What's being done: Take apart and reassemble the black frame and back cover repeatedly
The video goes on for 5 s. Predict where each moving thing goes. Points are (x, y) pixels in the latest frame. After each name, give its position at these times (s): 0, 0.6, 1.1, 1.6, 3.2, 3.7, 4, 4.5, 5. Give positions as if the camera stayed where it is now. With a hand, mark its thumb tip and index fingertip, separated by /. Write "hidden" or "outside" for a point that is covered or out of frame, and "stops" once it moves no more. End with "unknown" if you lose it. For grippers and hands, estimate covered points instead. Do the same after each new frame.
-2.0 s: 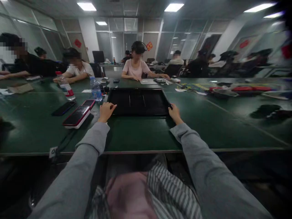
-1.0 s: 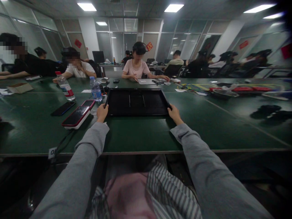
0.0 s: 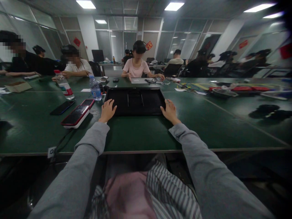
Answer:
black rectangular monitor frame: (136, 101) (136, 101) (136, 101) (135, 101) (197, 100) (205, 99) (211, 99) (190, 84) (147, 85)
black plastic monitor back cover: (136, 102) (136, 102) (136, 102) (135, 102) (197, 101) (202, 102) (206, 103) stops
left hand: (116, 106)/(115, 101) (109, 104)/(110, 101) (106, 105)/(105, 104) (106, 105)/(104, 104) (106, 104)/(106, 104) (106, 105)/(106, 104) (106, 105)/(106, 105) (106, 105)/(106, 105) (109, 103)/(104, 100)
right hand: (162, 106)/(164, 100) (166, 106)/(165, 102) (165, 107)/(166, 102) (166, 105)/(168, 104) (208, 118)/(221, 114) unknown

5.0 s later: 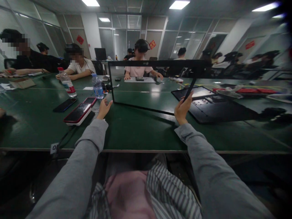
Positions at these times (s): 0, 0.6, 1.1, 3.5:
black rectangular monitor frame: (151, 84) (139, 89) (138, 104) (138, 104)
left hand: (111, 101)/(107, 99) (108, 100)/(107, 100) (109, 105)/(109, 108) (122, 114)/(119, 111)
right hand: (183, 100)/(192, 91) (170, 105)/(170, 103) (170, 110)/(169, 108) (165, 104)/(163, 95)

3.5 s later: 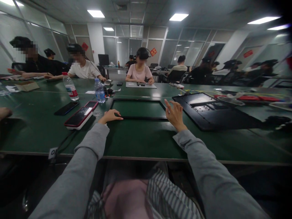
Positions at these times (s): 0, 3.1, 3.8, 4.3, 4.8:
black rectangular monitor frame: (139, 109) (136, 79) (142, 102) (144, 105) (142, 106)
black plastic monitor back cover: (211, 111) hidden (143, 106) stops
left hand: (123, 119)/(120, 116) (116, 103)/(112, 105) (123, 112)/(119, 110) (124, 116)/(121, 114) unknown

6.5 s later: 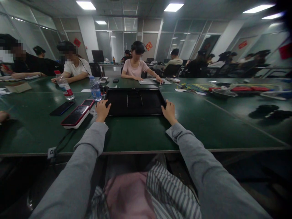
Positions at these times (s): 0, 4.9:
black plastic monitor back cover: (135, 102) (211, 104)
left hand: (110, 105)/(108, 101) (119, 110)/(116, 107)

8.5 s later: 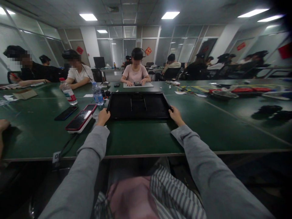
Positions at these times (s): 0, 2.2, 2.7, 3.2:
black rectangular monitor frame: (138, 105) (198, 103) hidden hidden
black plastic monitor back cover: (138, 106) (197, 104) (206, 106) (216, 108)
left hand: (108, 111)/(107, 110) (102, 110)/(103, 109) stops
right hand: (168, 109)/(168, 105) (207, 115)/(220, 116) unknown

